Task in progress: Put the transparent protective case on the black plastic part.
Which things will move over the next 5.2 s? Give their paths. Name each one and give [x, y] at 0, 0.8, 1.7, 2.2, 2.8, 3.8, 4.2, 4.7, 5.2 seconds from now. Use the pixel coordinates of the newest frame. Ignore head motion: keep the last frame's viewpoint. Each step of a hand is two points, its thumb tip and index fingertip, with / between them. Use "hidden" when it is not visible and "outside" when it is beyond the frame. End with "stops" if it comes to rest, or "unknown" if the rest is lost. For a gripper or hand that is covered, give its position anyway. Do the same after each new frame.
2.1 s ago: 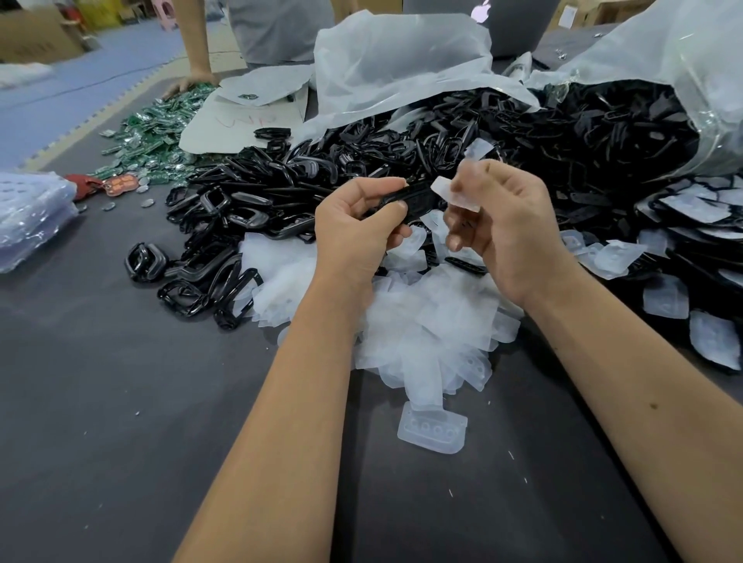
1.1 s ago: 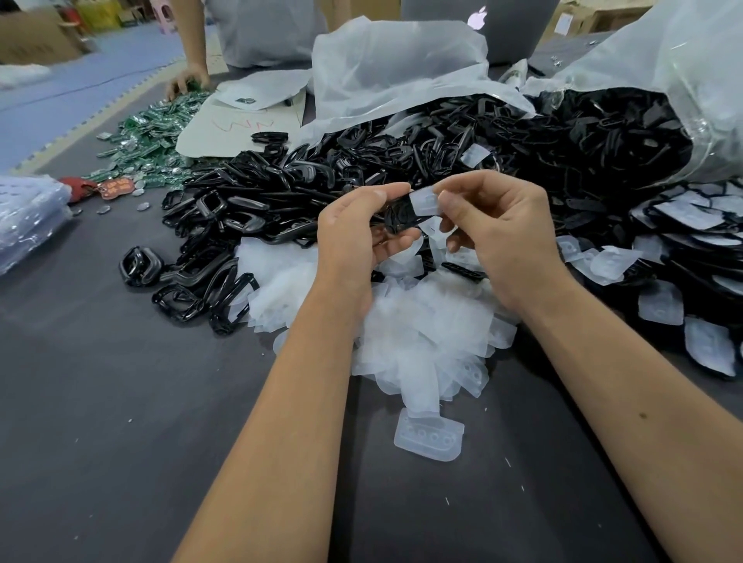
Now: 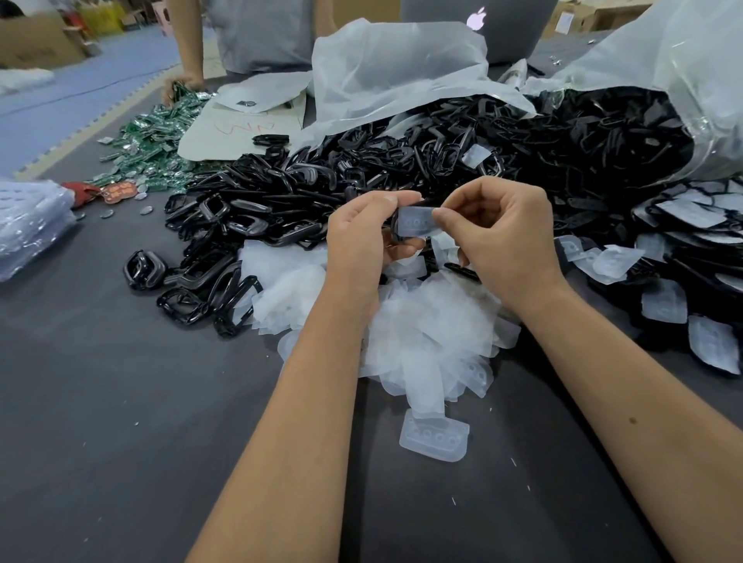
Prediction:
black plastic key fob shell: [401, 224] [415, 225] [425, 221] [426, 225] [423, 227] [429, 230] [430, 227] [419, 219] [431, 202]
translucent silicone cover: [418, 222] [421, 226] [426, 222] [427, 227] [426, 229] [432, 231] [431, 228] [422, 220] hidden
left hand: [389, 208]/[419, 204] [411, 229]/[422, 210] [409, 224]/[420, 209] [420, 223]/[423, 213] [411, 226]/[420, 217] [420, 230]/[427, 219] [417, 228]/[423, 218] [408, 225]/[412, 211] [408, 204]/[421, 205]
right hand: [436, 212]/[444, 216] [441, 213]/[445, 216] [433, 219]/[440, 217] [433, 215]/[441, 216] [438, 220]/[439, 224] [447, 220]/[441, 227] [430, 227]/[435, 225] [440, 228]/[432, 200] [444, 211]/[441, 208]

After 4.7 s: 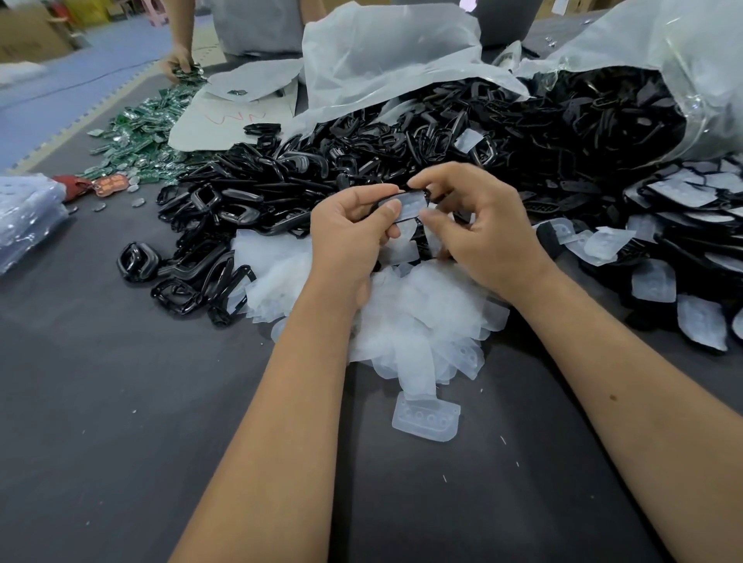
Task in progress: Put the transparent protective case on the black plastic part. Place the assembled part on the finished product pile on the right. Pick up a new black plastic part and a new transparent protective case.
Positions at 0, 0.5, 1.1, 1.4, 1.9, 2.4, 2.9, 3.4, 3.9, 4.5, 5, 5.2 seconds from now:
black plastic key fob shell: [404, 205] [415, 188] [418, 197] [410, 199] [412, 194] [667, 137] hidden hidden hidden hidden hidden hidden
black plastic key fob frame: hidden hidden hidden hidden hidden hidden hidden hidden hidden [395, 200] [371, 201] [360, 200]
black plastic button insert: hidden hidden hidden hidden hidden hidden hidden hidden hidden [453, 195] [423, 198] [436, 190]
left hand: [394, 211]/[397, 198] [392, 191]/[405, 192] [397, 194]/[412, 194] [390, 196]/[398, 189] [391, 191]/[398, 185] [615, 180]/[630, 178] [576, 205]/[602, 195] [428, 196]/[431, 193] [405, 194]/[425, 175] [369, 216]/[400, 162] [372, 198]/[385, 188] [363, 197]/[376, 190]
right hand: [424, 214]/[415, 186] [427, 197]/[424, 194] [437, 200]/[434, 178] [430, 206]/[427, 189] [437, 208]/[434, 185] [733, 139]/[651, 147] [683, 141]/[628, 145] [489, 206]/[468, 195] [481, 174]/[477, 160] [432, 205]/[459, 200] [432, 204]/[437, 192] [446, 193]/[448, 189]

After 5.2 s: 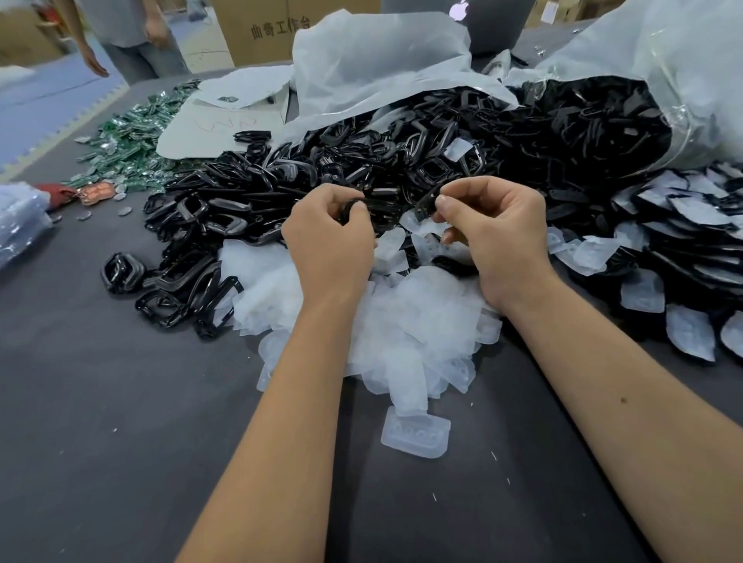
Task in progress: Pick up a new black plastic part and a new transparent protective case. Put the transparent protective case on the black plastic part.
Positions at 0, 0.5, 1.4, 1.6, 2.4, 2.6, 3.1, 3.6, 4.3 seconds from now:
black plastic key fob frame: [351, 211] [390, 212] [403, 212] [405, 213] [404, 208] [409, 210] [408, 211] [356, 186] [353, 197]
black plastic button insert: [428, 201] [425, 210] [411, 214] [411, 215] [406, 210] [410, 212] [409, 212] [359, 185] [357, 195]
translucent silicone cover: hidden hidden hidden hidden hidden hidden hidden [385, 249] [406, 217]
left hand: [354, 208]/[367, 201] [376, 218]/[390, 199] [393, 221]/[406, 200] [398, 219]/[405, 202] [400, 223]/[401, 207] [404, 224]/[407, 211] [400, 222]/[407, 207] [354, 194]/[349, 183] [350, 209]/[344, 196]
right hand: [439, 204]/[440, 200] [436, 203]/[450, 209] [420, 212]/[426, 206] [419, 212]/[427, 206] [414, 219]/[429, 202] [417, 216]/[428, 208] [413, 218]/[433, 217] [377, 250]/[392, 211] [424, 209]/[428, 213]

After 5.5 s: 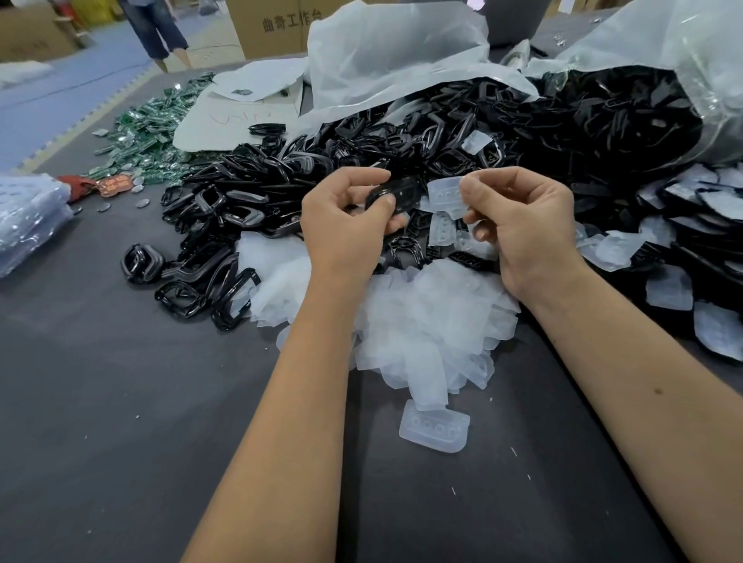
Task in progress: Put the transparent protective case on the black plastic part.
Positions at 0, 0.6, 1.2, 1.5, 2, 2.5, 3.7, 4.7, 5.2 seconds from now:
black plastic key fob frame: [394, 195] [404, 211] [421, 210] [423, 209] [424, 208] [432, 202] [425, 208] [397, 207] [429, 203]
black plastic button insert: [397, 195] hidden hidden hidden hidden hidden hidden hidden [429, 203]
translucent silicone cover: [448, 194] [424, 208] [423, 210] [424, 209] [425, 210] [430, 205] [425, 209] [397, 204] hidden
left hand: [383, 205]/[386, 184] [389, 200]/[419, 192] [414, 214]/[426, 196] [419, 213]/[428, 195] [415, 212]/[424, 194] [426, 207]/[429, 188] [417, 213]/[419, 199] [384, 207]/[397, 192] [403, 191]/[417, 186]
right hand: [460, 185]/[468, 186] [433, 195]/[452, 202] [436, 193]/[451, 205] [438, 190]/[455, 206] [433, 195]/[463, 205] [439, 195]/[461, 206] [446, 198]/[444, 195] [413, 222]/[408, 201] [439, 196]/[437, 202]

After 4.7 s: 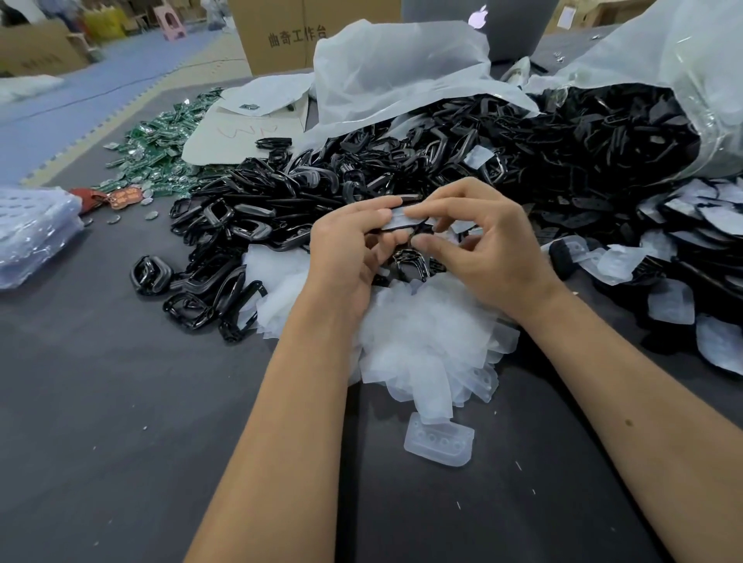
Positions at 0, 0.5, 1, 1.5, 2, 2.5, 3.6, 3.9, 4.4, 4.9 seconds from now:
black plastic key fob frame: [402, 222] [433, 217] [418, 207] [420, 206] [423, 218] [428, 219] [428, 217] [426, 219] [425, 224] [421, 225]
black plastic button insert: hidden [433, 217] [418, 205] hidden hidden hidden hidden hidden hidden hidden
translucent silicone cover: [402, 218] hidden hidden hidden [423, 219] [429, 220] [428, 218] [426, 220] [425, 224] [422, 225]
left hand: [388, 221]/[401, 206] [407, 206]/[421, 201] [393, 200]/[405, 199] [383, 188]/[402, 208] [407, 237]/[404, 216] [415, 224]/[400, 221] [409, 212]/[404, 220] [410, 214]/[403, 221] [412, 224]/[396, 222] [417, 232]/[412, 224]
right hand: [417, 236]/[412, 216] [443, 211]/[441, 217] [441, 219]/[439, 194] [443, 219]/[447, 196] [462, 214]/[452, 188] [443, 216]/[447, 206] [437, 218]/[442, 207] [438, 216]/[444, 212] [440, 219]/[446, 216] [438, 230]/[433, 209]

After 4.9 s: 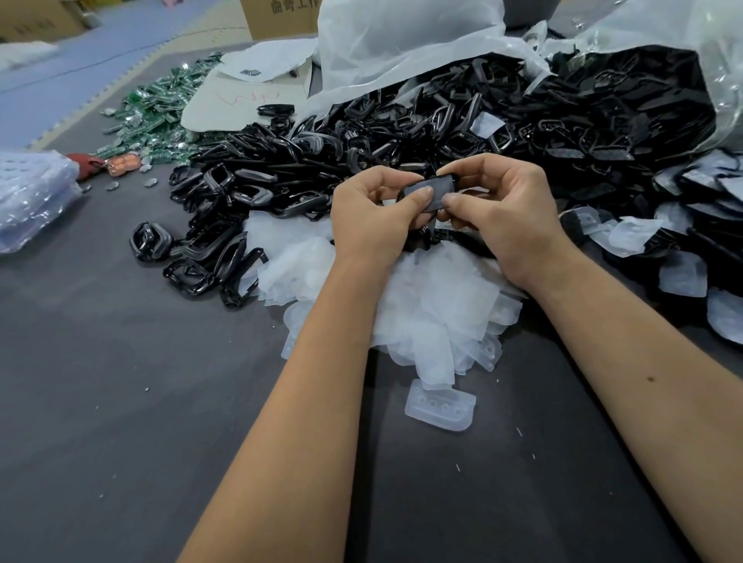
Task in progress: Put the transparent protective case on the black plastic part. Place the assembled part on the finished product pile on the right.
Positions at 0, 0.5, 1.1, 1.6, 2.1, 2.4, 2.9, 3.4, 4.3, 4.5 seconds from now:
black plastic key fob frame: [428, 194] [432, 198] [435, 200] [422, 194] [427, 166] [423, 164] [427, 160] [425, 162] [416, 172] [427, 174]
left hand: [424, 202]/[420, 192] [427, 204]/[428, 193] [429, 203]/[431, 192] [417, 196]/[418, 187] [402, 165]/[412, 176] [410, 173]/[415, 175] [413, 170]/[414, 177] [409, 165]/[411, 174] [401, 168]/[409, 180] [411, 171]/[416, 182]
right hand: [446, 199]/[442, 177] [452, 186]/[448, 184] [457, 192]/[452, 186] [441, 188]/[439, 183] [445, 180]/[443, 181] [447, 181]/[437, 165] [447, 192]/[451, 164] [444, 194]/[448, 166] [438, 192]/[433, 197] [452, 177]/[439, 186]

